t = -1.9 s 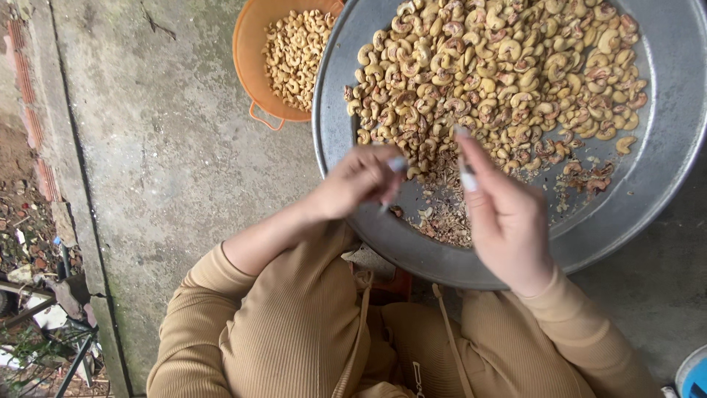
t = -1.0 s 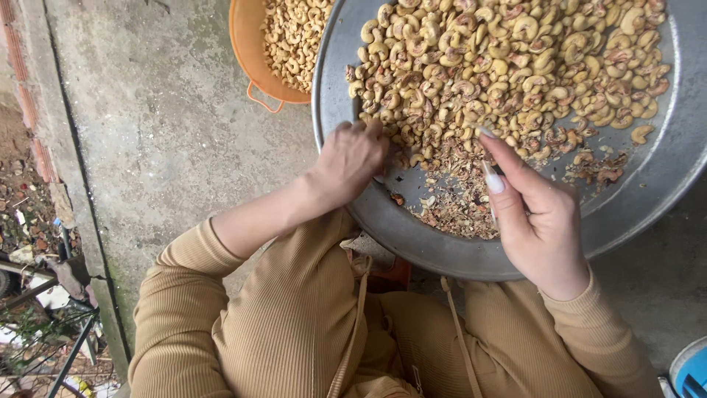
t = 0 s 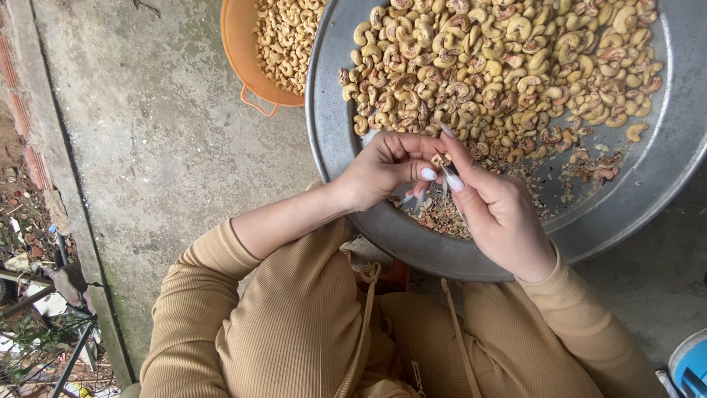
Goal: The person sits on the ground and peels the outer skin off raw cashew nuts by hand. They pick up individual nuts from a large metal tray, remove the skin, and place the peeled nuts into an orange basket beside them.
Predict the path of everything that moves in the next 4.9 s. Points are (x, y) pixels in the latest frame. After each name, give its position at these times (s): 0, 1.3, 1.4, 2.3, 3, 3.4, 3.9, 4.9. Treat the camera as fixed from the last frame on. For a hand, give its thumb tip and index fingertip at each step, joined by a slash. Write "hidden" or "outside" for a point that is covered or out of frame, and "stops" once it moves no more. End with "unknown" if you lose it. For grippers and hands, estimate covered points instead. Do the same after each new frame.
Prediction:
small peeling knife: (449, 166) (433, 155) (433, 152) (438, 162) (429, 119) (434, 121) (481, 145) (470, 160)
cashew nut: (440, 160) (429, 145) (429, 147) (429, 149) (429, 151) (428, 147) (419, 127) hidden
left hand: (434, 175)/(452, 149) (421, 154)/(434, 134) (423, 157)/(434, 136) (425, 163)/(433, 139) (422, 161)/(430, 141) (422, 156)/(433, 139) (405, 141)/(418, 126) (423, 153)/(442, 141)
right hand: (454, 184)/(445, 138) (447, 182)/(439, 132) (449, 174)/(441, 133) (452, 181)/(440, 136) (457, 168)/(446, 135) (460, 167)/(443, 135) (483, 160)/(485, 123) (475, 178)/(469, 133)

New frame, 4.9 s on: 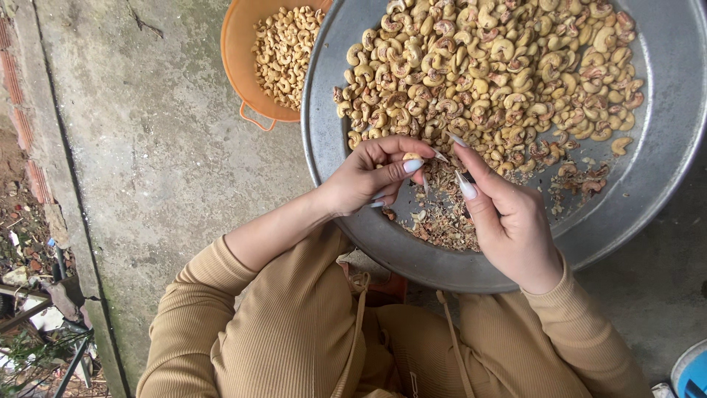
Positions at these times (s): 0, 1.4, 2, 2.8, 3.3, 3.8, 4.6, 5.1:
small peeling knife: (461, 174) (435, 178) (433, 181) (474, 169) (470, 171) (448, 174) (419, 130) (416, 128)
cashew nut: hidden hidden hidden hidden (410, 162) (387, 146) (399, 155) (397, 157)
left hand: (416, 166)/(434, 154) (423, 184)/(435, 160) (419, 182)/(434, 158) (397, 158)/(425, 159) (420, 169)/(427, 160) (399, 147)/(423, 130) (412, 159)/(432, 144) (415, 159)/(425, 151)
right hand: (466, 190)/(459, 147) (453, 192)/(433, 155) (445, 197)/(429, 153) (478, 188)/(470, 147) (476, 191)/(467, 151) (453, 192)/(445, 151) (449, 178)/(426, 136) (447, 180)/(426, 140)

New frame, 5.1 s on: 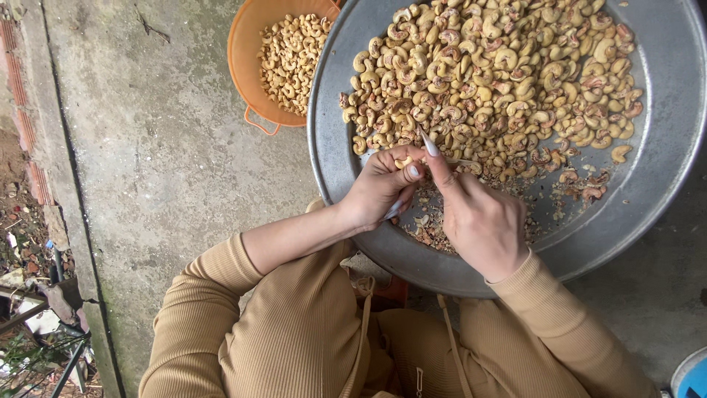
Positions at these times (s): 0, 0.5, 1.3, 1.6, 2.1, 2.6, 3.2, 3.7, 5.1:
small peeling knife: (422, 135) (421, 135) (444, 165) (434, 182) (435, 181) (437, 181) (438, 173) (445, 171) (438, 184)
left hand: (421, 165)/(430, 158) (427, 169)/(430, 161) (432, 175)/(428, 163) (435, 180)/(430, 165) (429, 174)/(426, 162) (433, 179)/(429, 169) (419, 166)/(426, 161) (425, 167)/(434, 164) (430, 174)/(436, 168)
right hand: (452, 186)/(432, 147) (452, 185)/(430, 144) (466, 183)/(444, 148) (459, 196)/(431, 163) (459, 197)/(436, 165) (463, 194)/(436, 164) (459, 189)/(442, 152) (466, 185)/(447, 150) (455, 199)/(433, 158)

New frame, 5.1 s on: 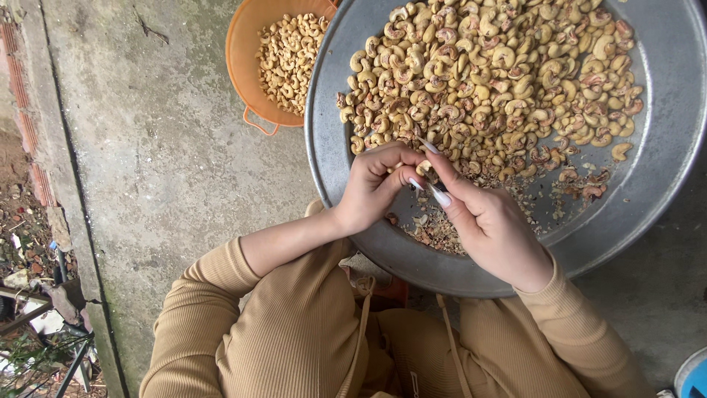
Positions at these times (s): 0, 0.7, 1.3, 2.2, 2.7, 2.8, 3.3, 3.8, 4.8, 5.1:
small peeling knife: (434, 184) (420, 141) (431, 180) (433, 170) (424, 133) (435, 154) (454, 161) (477, 165) (437, 178) (460, 171)
cashew nut: (424, 168) (421, 168) (422, 163) (423, 167) (423, 168) (427, 166) (419, 152) hidden hidden hidden
left hand: (426, 173)/(432, 167) (425, 172)/(427, 159) (422, 167)/(429, 153) (419, 169)/(432, 161) (420, 168)/(430, 161) (423, 167)/(433, 162) (406, 151)/(418, 163) (391, 149)/(391, 154) (417, 171)/(437, 155) (422, 170)/(436, 154)
right hand: (452, 198)/(429, 158) (453, 194)/(429, 157) (454, 196)/(431, 159) (457, 186)/(429, 150) (461, 181)/(433, 144) (459, 183)/(439, 144) (470, 173)/(451, 136) (488, 184)/(474, 144) (459, 192)/(440, 154) (468, 184)/(461, 138)

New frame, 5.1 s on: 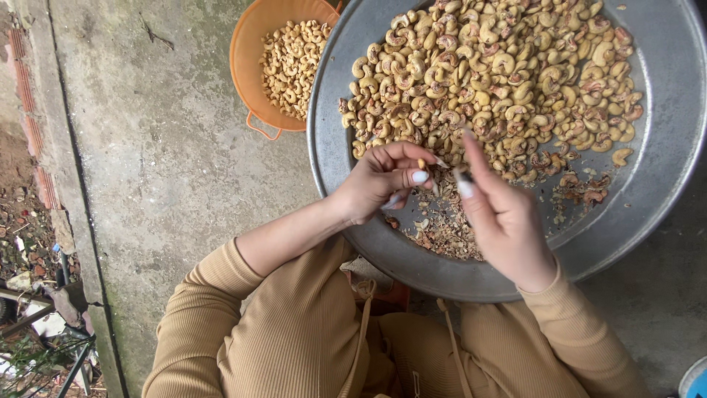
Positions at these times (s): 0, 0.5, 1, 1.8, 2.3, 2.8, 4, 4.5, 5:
small peeling knife: (461, 174) (458, 173) (440, 187) (428, 163) (436, 189) (442, 180) (431, 186) (427, 190) (427, 195)
cashew nut: (421, 164) (408, 166) (397, 169) (392, 173) (393, 175) (391, 175) stops
cashew nut: hidden hidden (431, 170) (425, 168) (426, 173) (427, 167) (421, 175) (418, 171) (418, 176)
left hand: (423, 173)/(437, 157) (416, 159)/(423, 149) (425, 176)/(437, 149) (428, 174)/(432, 156) (428, 182)/(432, 160) (425, 181)/(430, 165) (422, 190)/(425, 164) (422, 179)/(423, 158) (423, 184)/(422, 162)
right hand: (469, 187)/(461, 141) (468, 184)/(455, 140) (457, 199)/(439, 157) (461, 190)/(435, 154) (447, 198)/(421, 158) (460, 197)/(440, 160) (452, 198)/(428, 164) (448, 202)/(423, 164) (446, 204)/(421, 172)

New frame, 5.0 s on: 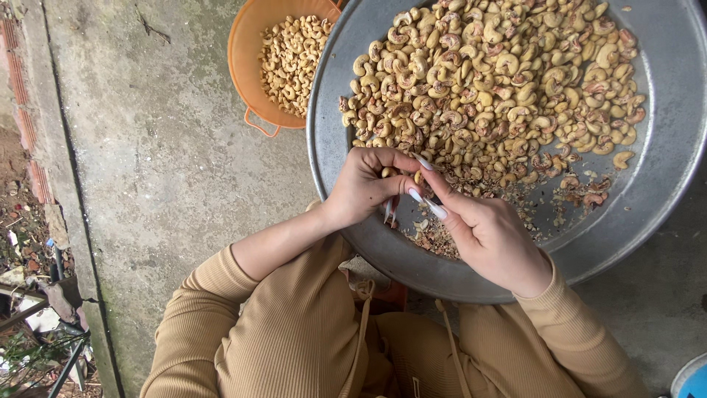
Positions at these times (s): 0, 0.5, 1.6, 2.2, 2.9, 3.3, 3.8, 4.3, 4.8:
left hand: (424, 185)/(423, 163) (422, 187)/(422, 166) (421, 195)/(419, 173) (423, 196)/(421, 172) (420, 198)/(420, 175) (415, 189)/(416, 164) (415, 189)/(412, 167) (422, 188)/(416, 175) (427, 183)/(426, 163)

